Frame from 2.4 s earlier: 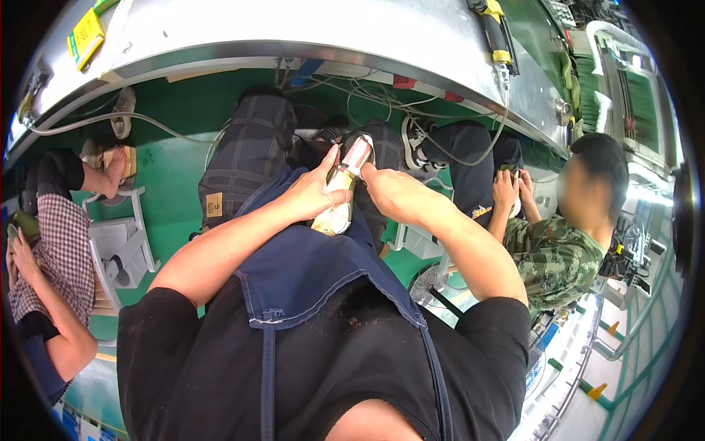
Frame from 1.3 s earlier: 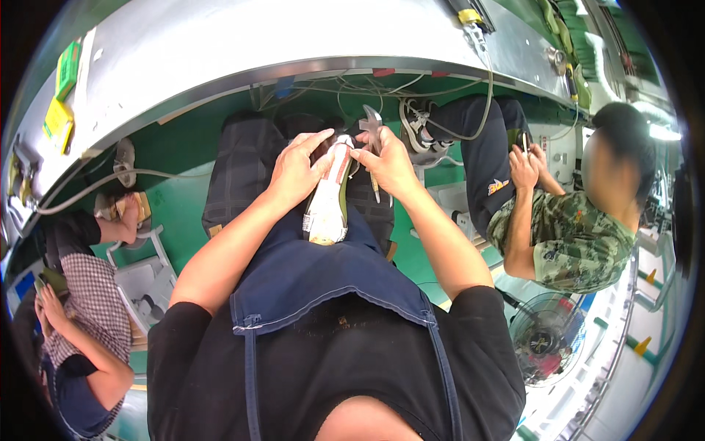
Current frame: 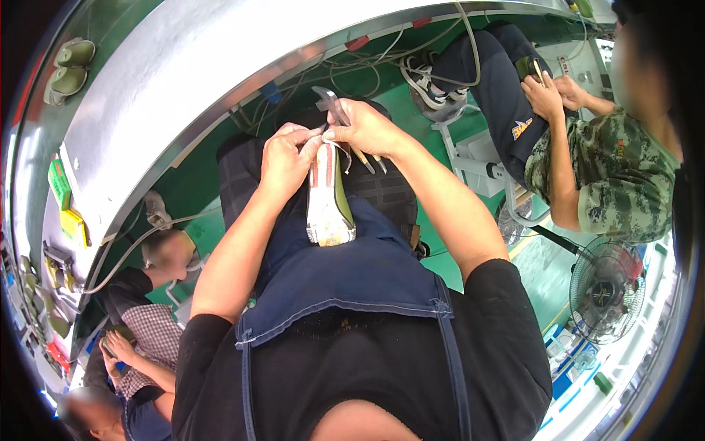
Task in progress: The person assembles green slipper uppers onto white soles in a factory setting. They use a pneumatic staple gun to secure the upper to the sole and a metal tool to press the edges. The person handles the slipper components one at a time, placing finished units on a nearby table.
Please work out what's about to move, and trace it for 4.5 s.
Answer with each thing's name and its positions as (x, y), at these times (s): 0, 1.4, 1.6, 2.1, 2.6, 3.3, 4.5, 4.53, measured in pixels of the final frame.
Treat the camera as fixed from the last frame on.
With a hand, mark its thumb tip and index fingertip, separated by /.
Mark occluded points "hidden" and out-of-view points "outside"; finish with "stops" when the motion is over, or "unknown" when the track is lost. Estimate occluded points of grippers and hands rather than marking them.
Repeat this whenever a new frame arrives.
yellow-handled lasting pliers: (347, 130) (362, 201) (363, 201) (373, 171) (368, 182) stops
left hand: (317, 139)/(316, 132) (338, 203)/(327, 188) (337, 202)/(327, 190) (342, 202)/(328, 189) stops
right hand: (327, 135)/(333, 125) (326, 186)/(328, 185) (328, 186)/(331, 190) (394, 192)/(386, 174) (384, 203)/(383, 177) (384, 204)/(384, 195) (383, 201)/(385, 189) (383, 201)/(385, 189)

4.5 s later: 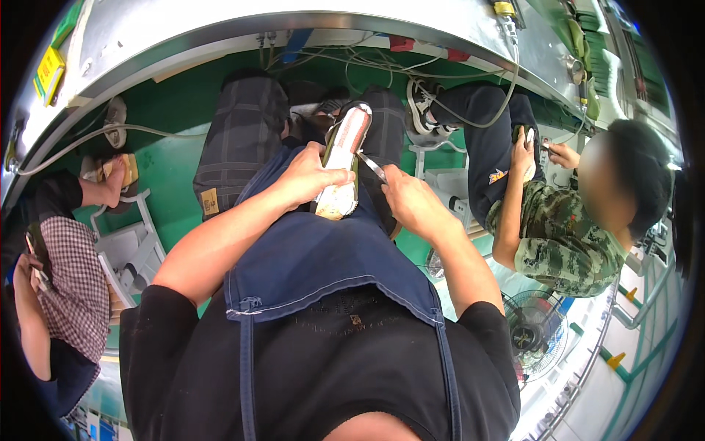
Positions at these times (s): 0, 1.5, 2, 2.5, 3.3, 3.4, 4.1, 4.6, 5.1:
yellow-handled lasting pliers: (374, 169) (374, 168) (364, 165) (362, 137) (354, 150) (367, 140) outside outside hidden
yellow and black pneumatic staple gun: (506, 10) (506, 10) (506, 10) (506, 10) (506, 10) (506, 10) (506, 10) (506, 10) (484, 27)
left hand: (350, 175)/(328, 157) (362, 136)/(333, 156) (348, 141)/(328, 153) (350, 142)/(335, 151) (348, 169)/(336, 162) stops
right hand: (387, 189)/(391, 178) (384, 183)/(388, 170) (384, 184)/(384, 171) (371, 155)/(367, 112) (361, 167)/(363, 127) (373, 157)/(377, 123) outside (471, 5)/(485, 4) outside

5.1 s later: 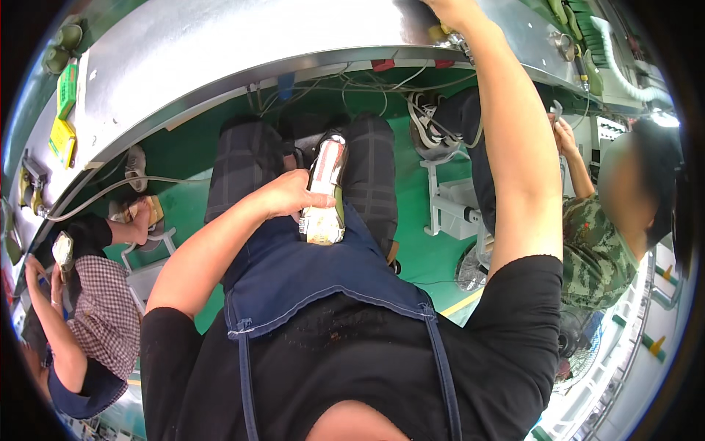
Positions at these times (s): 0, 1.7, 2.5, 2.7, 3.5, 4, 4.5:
yellow and black pneumatic staple gun: (446, 31) (433, 4) outside stops
left hand: (333, 204)/(325, 198) (338, 203)/(323, 174) unknown
right hand: outside (429, 29)/(443, 12) (362, 192)/(364, 183) (359, 189)/(362, 178) (359, 201)/(359, 183) (368, 194)/(362, 186) (377, 196)/(363, 184)

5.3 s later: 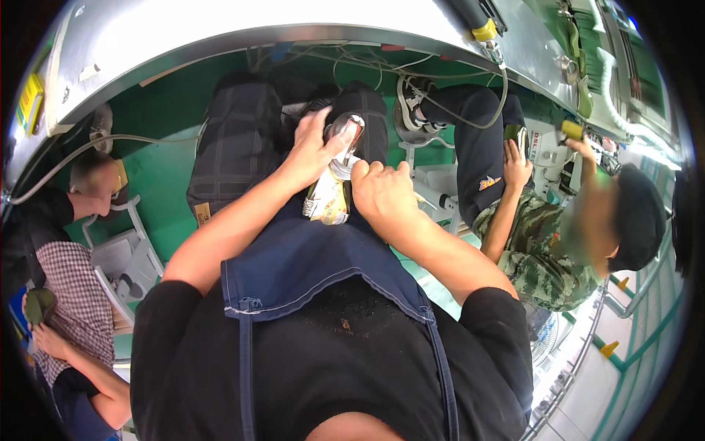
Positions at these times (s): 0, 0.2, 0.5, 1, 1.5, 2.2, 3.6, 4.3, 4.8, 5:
green shoe last with strappy sandal: (334, 171) (332, 170) (330, 168) (328, 169) (325, 174) (324, 187) (325, 156) (356, 177) (369, 184) (375, 187)
yellow-handled lasting pliers: (348, 170) (373, 179) (361, 177) hidden hidden hidden (467, 26) stops
yellow and black pneumatic staple gun: (476, 15) (476, 15) (476, 15) outside (401, 129) (367, 163) (508, 32) stops
left hand: (342, 132)/(326, 111) (344, 143)/(340, 153) (340, 145)/(342, 159) (339, 150)/(336, 158) (335, 157)/(334, 157) (341, 175)/(336, 155) (339, 180)/(332, 118) (360, 193)/(372, 89) (368, 199)/(391, 97) (373, 195)/(401, 117)
right hand: (370, 184)/(370, 180) (362, 182)/(366, 180) (373, 184)/(377, 178) (449, 0)/outside (396, 169)/(396, 141) (384, 197)/(384, 182) (410, 83)/(415, 60) (363, 241)/(389, 240) (348, 222)/(437, 174) (347, 194)/(437, 132)

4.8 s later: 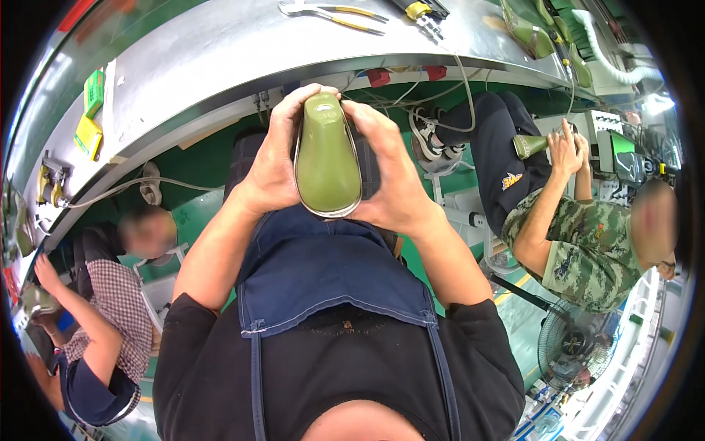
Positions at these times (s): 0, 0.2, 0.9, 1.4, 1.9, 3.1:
green shoe last with strappy sandal: (327, 157) (337, 162) (363, 174) (369, 178) (344, 199) (353, 206)
left hand: (346, 183)/(320, 87) (352, 181)/(335, 100) (343, 230)/(336, 212) (355, 238)/(344, 213) (356, 234)/(362, 162) (367, 234)/(361, 182)
right hand: (327, 201)/(353, 117) (325, 179)/(346, 91) (342, 190)/(369, 110) (345, 205)/(375, 115) (347, 226)/(330, 178) (375, 212)/(373, 218)

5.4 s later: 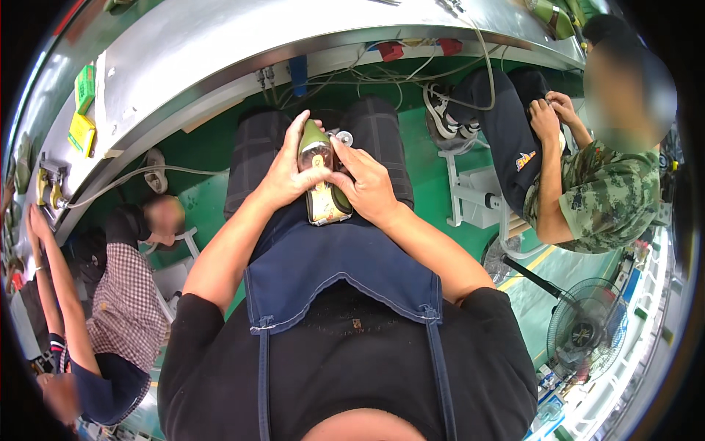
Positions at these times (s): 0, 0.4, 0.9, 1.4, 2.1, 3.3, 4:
green shoe last with strappy sandal: (322, 174) (316, 169) (313, 168) (317, 120) (291, 112) outside outside
left hand: (331, 173)/(313, 118) (340, 214)/(312, 121) (332, 175)/(311, 91) (337, 136)/(299, 58) (327, 135)/(274, 40) (121, 14)/(100, 47) (100, 16)/(103, 14)
right hand: (328, 176)/(332, 139) (321, 243)/(329, 123) (289, 228)/(306, 122) (299, 167)/(304, 59) (330, 203)/(335, 60) outside outside

